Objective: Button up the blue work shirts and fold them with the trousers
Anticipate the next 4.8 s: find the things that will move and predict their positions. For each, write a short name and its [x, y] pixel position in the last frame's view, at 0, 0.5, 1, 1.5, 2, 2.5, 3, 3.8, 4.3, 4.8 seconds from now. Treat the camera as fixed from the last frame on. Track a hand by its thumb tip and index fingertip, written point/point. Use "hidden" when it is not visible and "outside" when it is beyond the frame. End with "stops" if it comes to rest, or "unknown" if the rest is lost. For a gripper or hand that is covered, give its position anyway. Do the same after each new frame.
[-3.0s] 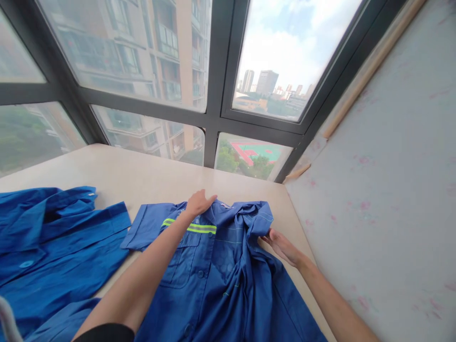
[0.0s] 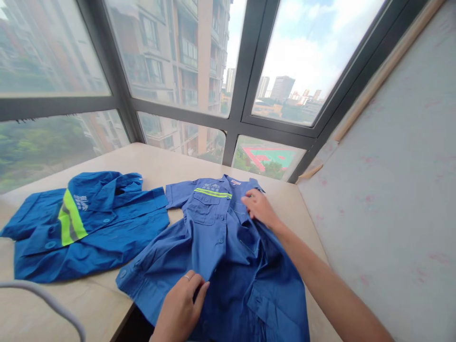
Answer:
periwinkle blue work shirt with thin reflective stripes: [227, 249] [221, 254] [229, 256] [230, 266] [231, 259] [230, 248] [226, 246] stops
left hand: [206, 282]/[204, 293] [164, 261]/[157, 248] [137, 265]/[138, 270] [174, 249]/[164, 239] [249, 238]/[242, 221] [244, 218]/[239, 206] [243, 215]/[242, 207] [243, 313]/[245, 288] [247, 322]/[251, 320] [239, 334]/[244, 332]
right hand: [253, 197]/[251, 198] [259, 219]/[256, 211] [279, 221]/[276, 222] [279, 231]/[279, 239] [279, 259]/[277, 258] [302, 282]/[295, 281] [308, 323]/[301, 300] [294, 306]/[290, 309] [289, 310]/[286, 315] [285, 310]/[288, 305]

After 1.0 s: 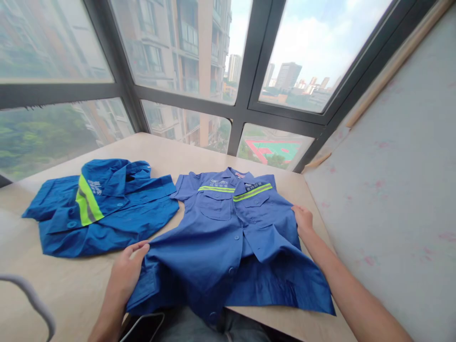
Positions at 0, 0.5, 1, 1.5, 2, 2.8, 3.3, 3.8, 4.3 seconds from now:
periwinkle blue work shirt with thin reflective stripes: [237, 237] [238, 247] [239, 241] [238, 231] [233, 230] [234, 227] stops
left hand: [152, 244]/[152, 249] [185, 231]/[174, 222] [256, 222]/[248, 208] [250, 205]/[244, 194] [249, 202]/[247, 194] [251, 288]/[253, 266] [255, 295]/[258, 293] [248, 304]/[253, 302] [220, 299]/[228, 298]
right hand: [285, 208]/[281, 209] [284, 216]/[284, 223] [285, 241]/[282, 241] [308, 260]/[300, 260] [314, 294]/[307, 275] [298, 282]/[294, 285] [294, 286]/[291, 289] [290, 285]/[293, 281] [303, 271]/[300, 277]

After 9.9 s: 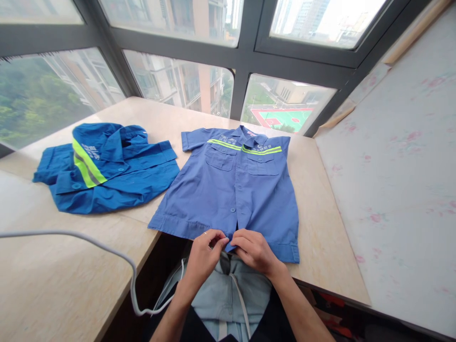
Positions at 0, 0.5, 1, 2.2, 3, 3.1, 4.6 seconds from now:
left hand: [227, 238]/[226, 243] [229, 234]/[229, 239] [228, 235]/[228, 240] [223, 241]/[225, 235] [226, 242]/[228, 235] stops
right hand: [237, 244]/[231, 247] [233, 245]/[229, 247] [233, 242]/[227, 241] [229, 240]/[225, 240] [232, 242]/[226, 239] stops

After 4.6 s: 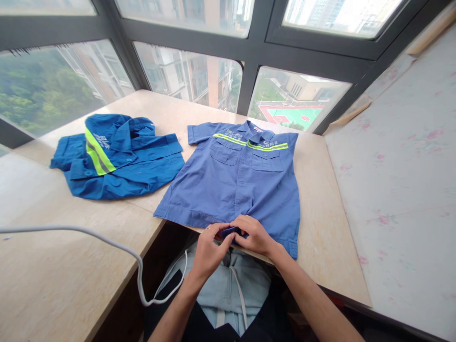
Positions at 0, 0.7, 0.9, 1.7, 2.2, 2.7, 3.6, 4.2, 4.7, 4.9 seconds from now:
left hand: [230, 234]/[231, 226] [225, 232]/[230, 224] [224, 232]/[229, 223] [225, 233]/[230, 225] [226, 230]/[232, 223] [229, 230]/[231, 223] [225, 228]/[229, 225] [224, 227]/[229, 224] stops
right hand: [234, 232]/[228, 229] [234, 232]/[228, 229] [234, 232]/[228, 229] [235, 232]/[227, 227] [234, 230]/[229, 226] [234, 228]/[227, 225] [233, 228]/[226, 214] [234, 226]/[228, 214] [233, 224]/[228, 213] [236, 224]/[231, 225]

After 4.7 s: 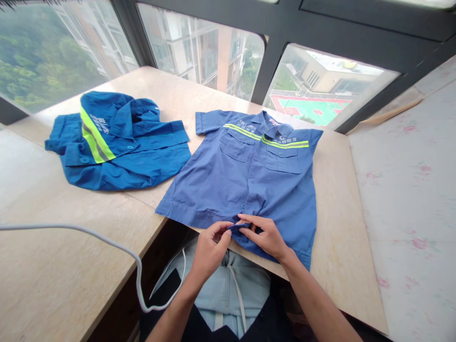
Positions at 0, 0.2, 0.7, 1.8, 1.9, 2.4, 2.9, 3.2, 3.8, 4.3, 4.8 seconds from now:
left hand: [230, 230]/[234, 225] [228, 230]/[236, 226] [232, 235]/[237, 234] [232, 240]/[236, 238] [232, 239]/[236, 237] [233, 241]/[237, 238] [231, 240]/[238, 241] [232, 241]/[239, 241] [233, 239]/[238, 239] [234, 242]/[238, 243] [238, 246]/[238, 239]
right hand: [241, 230]/[236, 217] [246, 231]/[240, 232] [254, 248]/[242, 244] [247, 248]/[239, 249] [245, 248]/[237, 251] [246, 248]/[237, 249] [253, 252]/[245, 254] [252, 250]/[243, 254] [244, 246]/[237, 245] [246, 244]/[235, 240] [244, 243]/[234, 239]

